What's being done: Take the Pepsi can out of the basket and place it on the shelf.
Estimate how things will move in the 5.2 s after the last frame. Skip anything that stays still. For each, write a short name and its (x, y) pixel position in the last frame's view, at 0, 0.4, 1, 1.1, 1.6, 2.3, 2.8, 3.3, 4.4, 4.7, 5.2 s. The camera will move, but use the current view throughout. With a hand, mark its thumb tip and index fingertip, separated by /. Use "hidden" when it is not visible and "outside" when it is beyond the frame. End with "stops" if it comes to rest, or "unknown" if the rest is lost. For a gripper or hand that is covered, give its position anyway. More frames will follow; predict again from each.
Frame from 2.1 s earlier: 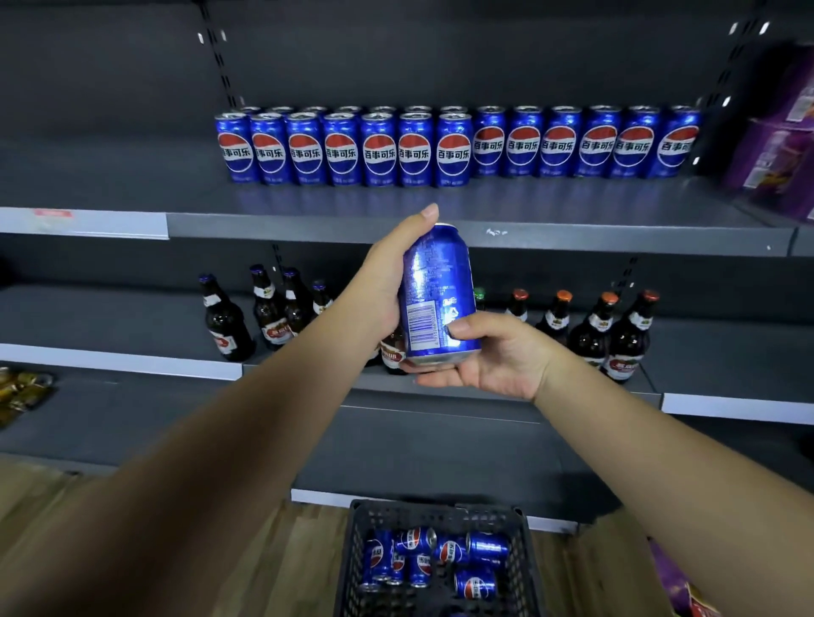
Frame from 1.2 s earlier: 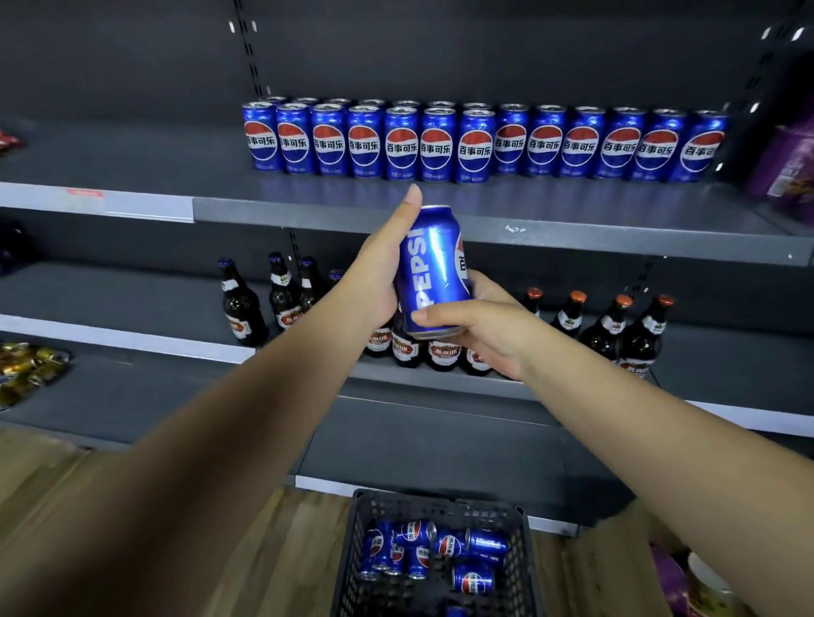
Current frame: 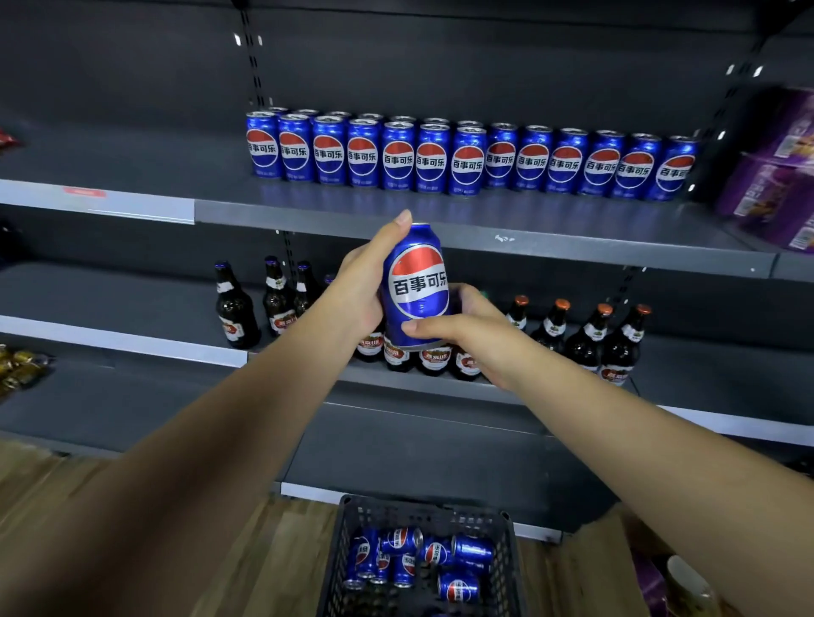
blue Pepsi can: (416, 285) (437, 283) (491, 244) (499, 229) (532, 173) (506, 172) (507, 167) (505, 164) (504, 171) stops
left hand: (414, 218)/(424, 241) (433, 216)/(452, 240) (427, 240)/(441, 248) (436, 229)/(449, 235) (495, 178)/(507, 181) (486, 192)/(484, 186) (496, 202)/(497, 193) (500, 202)/(492, 187) (467, 212)/(469, 195) (438, 267)/(446, 257) (401, 359)/(407, 356)
right hand: (399, 329)/(419, 295) (414, 326)/(425, 297) (457, 280)/(477, 254) (467, 263)/(488, 238) (509, 201)/(526, 184) (492, 194)/(510, 182) (508, 187)/(520, 189) (519, 198)/(515, 198) (478, 224)/(474, 219) (455, 275)/(448, 275) (413, 368)/(412, 363)

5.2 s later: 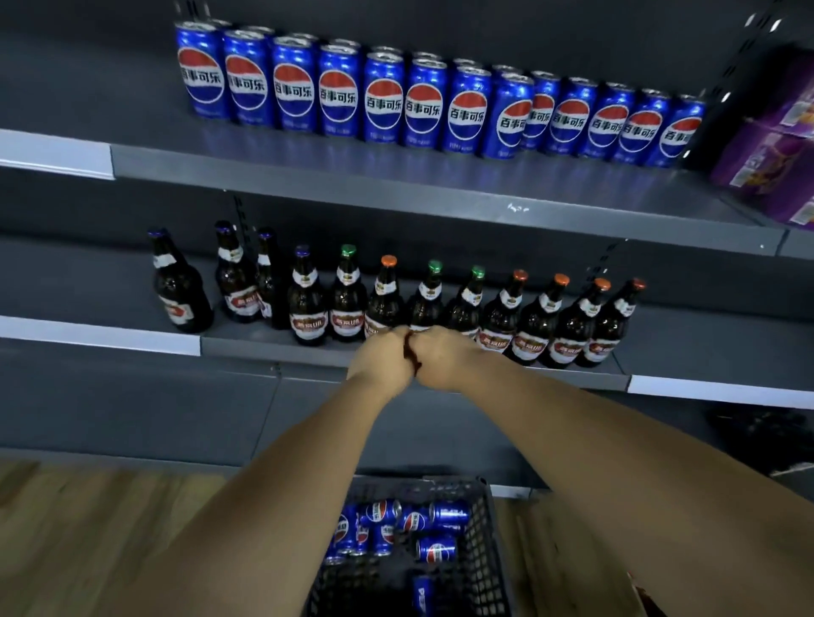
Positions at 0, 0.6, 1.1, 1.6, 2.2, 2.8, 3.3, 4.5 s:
left hand: (401, 351)/(406, 345) (385, 411)/(389, 410) (369, 468)/(367, 474) (362, 524)/(355, 532) (382, 600)/(385, 604) outside (375, 611)/(379, 610) (370, 615)/outside
right hand: (418, 363)/(414, 354) (410, 429)/(404, 416) (427, 459)/(424, 459) (432, 503)/(435, 504) (443, 557)/(449, 562) (434, 608)/(436, 616) outside (403, 579)/(426, 574)

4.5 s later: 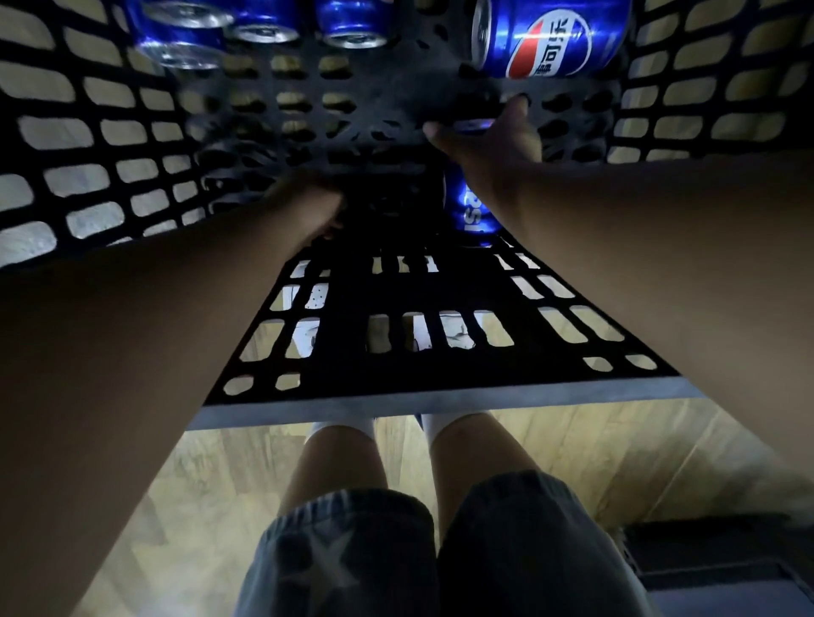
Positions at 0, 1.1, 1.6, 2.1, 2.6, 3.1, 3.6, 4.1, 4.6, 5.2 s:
blue Pepsi can: (472, 184) (440, 168) (451, 89) hidden hidden hidden hidden hidden hidden hidden
left hand: (332, 198)/(347, 209) (253, 239)/(265, 257) (199, 289)/(205, 322) unknown
right hand: (423, 119)/(491, 106) (412, 195)/(449, 117) (411, 101)/outside unknown

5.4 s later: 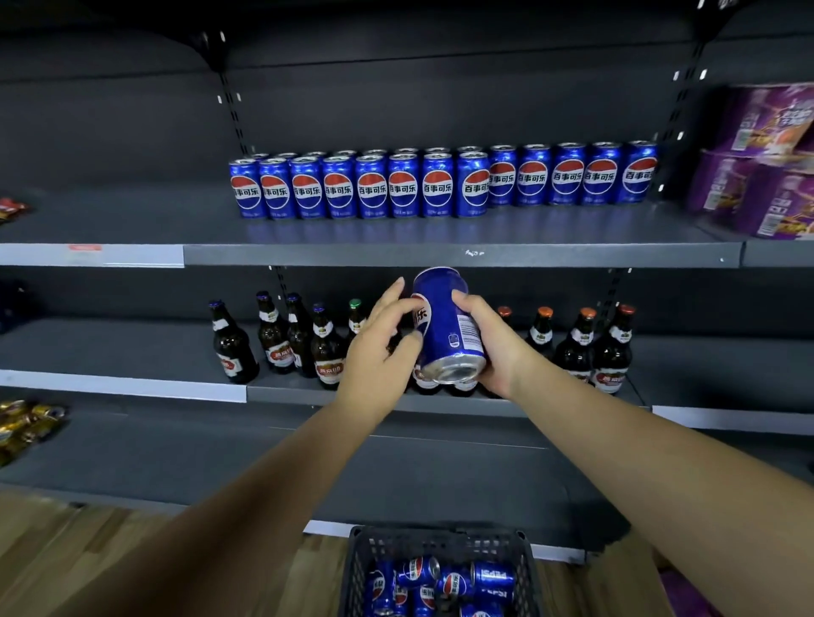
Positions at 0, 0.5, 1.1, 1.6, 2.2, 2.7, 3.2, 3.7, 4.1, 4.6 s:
blue Pepsi can: (446, 326) (463, 310) (442, 325) (440, 326) (440, 321) (425, 333) (405, 323) (422, 305) (416, 315) (402, 287)
left hand: (414, 329)/(437, 300) (493, 312)/(441, 293) (467, 344)/(449, 324) (453, 351)/(455, 324) (482, 346)/(434, 314) (443, 378)/(445, 339) (437, 332)/(415, 319) (461, 327)/(431, 304) (437, 347)/(436, 320) (432, 320)/(410, 288)
right hand: (444, 298)/(428, 314) (462, 290)/(441, 299) (437, 311)/(426, 306) (435, 294)/(421, 310) (416, 291)/(431, 294) (420, 317)/(411, 319) (383, 301)/(402, 304) (392, 278)/(405, 269) (396, 293)/(394, 287) (365, 299)/(399, 261)

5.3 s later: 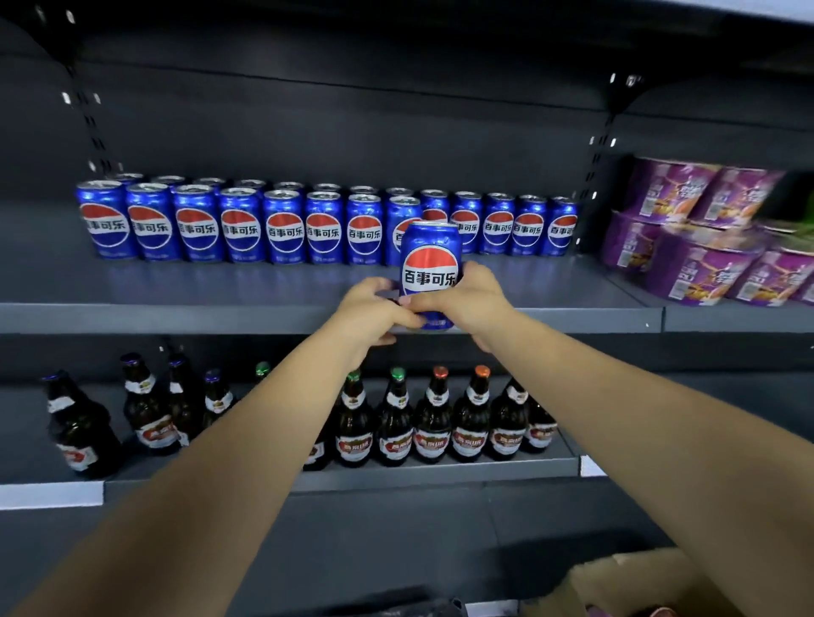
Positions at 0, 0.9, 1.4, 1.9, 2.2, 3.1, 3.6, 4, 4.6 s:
blue Pepsi can: (430, 274) (445, 253) (441, 239) (441, 236) (441, 235) (438, 233) (438, 233) (438, 233) hidden
left hand: (422, 320)/(406, 284) (408, 272)/(414, 272) (399, 262)/(401, 266) (398, 261)/(401, 265) (396, 262)/(399, 265) (397, 294)/(402, 300) (405, 386)/(410, 343) (397, 508)/(395, 468) outside
right hand: (398, 302)/(423, 282) (423, 270)/(447, 249) (416, 263)/(470, 244) (434, 262)/(444, 267) (440, 265)/(444, 268) (447, 298)/(449, 300) (437, 397)/(422, 345) (413, 520)/(390, 484) outside

